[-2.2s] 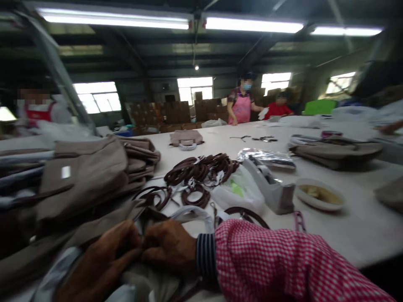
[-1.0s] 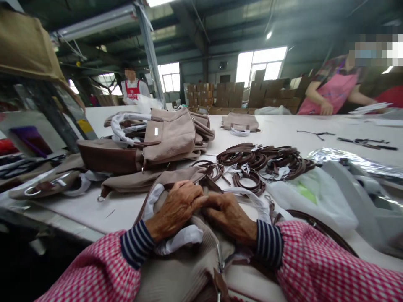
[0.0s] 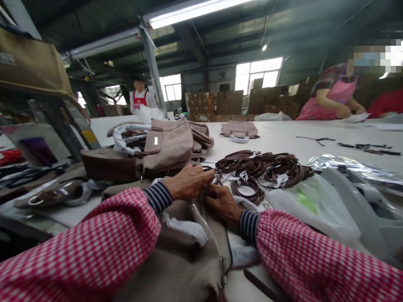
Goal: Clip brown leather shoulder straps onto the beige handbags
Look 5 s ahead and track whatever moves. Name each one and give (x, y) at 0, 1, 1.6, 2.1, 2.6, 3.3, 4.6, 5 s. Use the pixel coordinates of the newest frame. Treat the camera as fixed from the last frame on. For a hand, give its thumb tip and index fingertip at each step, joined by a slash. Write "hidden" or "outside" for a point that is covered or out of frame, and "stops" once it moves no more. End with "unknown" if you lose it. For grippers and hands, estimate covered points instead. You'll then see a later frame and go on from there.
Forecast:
beige ribbed handbag with wrapped handles: (186, 252) (182, 261) (183, 259) (184, 259) (181, 256) stops
left hand: (198, 187)/(209, 185) (204, 197)/(203, 196) (203, 196)/(206, 193) (196, 195)/(204, 191) (199, 194)/(204, 193) (199, 192)/(200, 194) (196, 191)/(198, 192) (198, 193)/(201, 193)

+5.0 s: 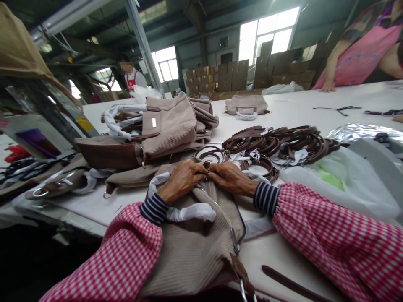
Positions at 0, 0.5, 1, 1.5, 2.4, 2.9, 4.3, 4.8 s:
beige ribbed handbag with wrapped handles: (192, 235) (194, 234) (196, 227) (196, 223) (199, 226) (198, 227) (199, 210) (199, 207)
coiled brown leather shoulder strap: hidden hidden hidden hidden hidden hidden (239, 140) (249, 138)
left hand: (205, 175)/(209, 175) (204, 172)/(205, 175) (206, 173)/(204, 176) (207, 176)/(212, 180) (207, 174)/(211, 163) (209, 174)/(211, 170) (212, 179)/(209, 186) (211, 179)/(208, 186)
right hand: (210, 174)/(212, 177) (213, 184)/(207, 185) (207, 190)/(211, 193) (215, 186)/(217, 187) (209, 173)/(212, 179) (209, 173)/(212, 177) (243, 150)/(237, 150) (251, 146)/(249, 144)

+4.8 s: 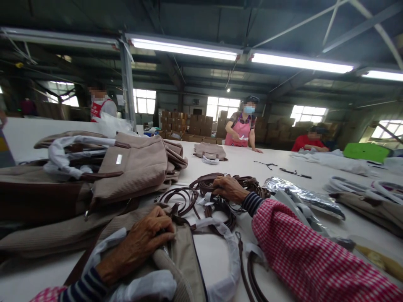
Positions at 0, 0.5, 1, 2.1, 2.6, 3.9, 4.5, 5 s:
beige ribbed handbag with wrapped handles: (154, 275) (150, 296) outside outside outside outside outside outside
coiled brown leather shoulder strap: (213, 185) (219, 184) (217, 222) (209, 231) (196, 237) (193, 250) (190, 250) (192, 245)
left hand: (175, 231)/(170, 241) (175, 232)/(171, 240) (175, 233)/(173, 238) (175, 229)/(174, 235) (176, 228)/(174, 232) (173, 226)/(172, 230) (172, 223)/(170, 228) (172, 223)/(171, 225)
right hand: (214, 192)/(212, 190) (234, 188)/(236, 193) (227, 226)/(224, 225) (206, 213)/(215, 218) (187, 215)/(189, 216) (178, 221)/(176, 216) (173, 225)/(175, 223) (176, 219)/(178, 225)

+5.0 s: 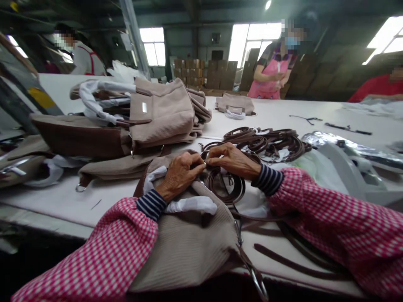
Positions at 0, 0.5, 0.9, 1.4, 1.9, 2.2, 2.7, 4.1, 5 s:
beige ribbed handbag with wrapped handles: (186, 231) (184, 229) (185, 228) (192, 226) (192, 226) (193, 229) (187, 232) (188, 237) (193, 230)
coiled brown leather shoulder strap: (225, 184) (222, 185) (226, 186) (227, 177) (232, 172) (232, 173) (232, 173) (224, 168) (230, 170)
right hand: (209, 163)/(211, 168) (210, 162)/(212, 166) (242, 209)/(236, 202) (243, 187)/(244, 193) (250, 178)/(242, 182) (231, 228)/(221, 225) (230, 228)/(216, 224) (210, 173)/(211, 171) (214, 176)/(216, 181)

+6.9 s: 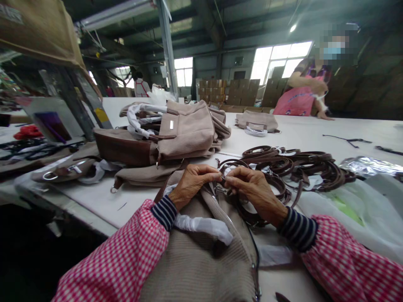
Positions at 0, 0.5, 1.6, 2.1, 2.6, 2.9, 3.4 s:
beige ribbed handbag with wrapped handles: (205, 252) (204, 250) (214, 212) (218, 200) (203, 259) (192, 247) (191, 239)
coiled brown leather shoulder strap: (251, 201) (248, 201) (249, 192) (249, 191) (251, 202) (247, 203) (251, 205)
right hand: (224, 177)/(228, 183) (219, 179)/(223, 185) (221, 183)/(224, 184) (216, 179)/(220, 181) (248, 190)/(245, 186) (246, 194)/(241, 190) (246, 191)/(241, 185)

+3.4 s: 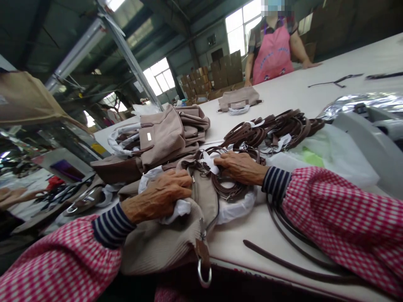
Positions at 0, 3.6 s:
beige ribbed handbag with wrapped handles: (173, 222) (198, 186)
left hand: (182, 197)/(180, 205) (209, 175)/(223, 167)
right hand: (224, 171)/(219, 168) outside

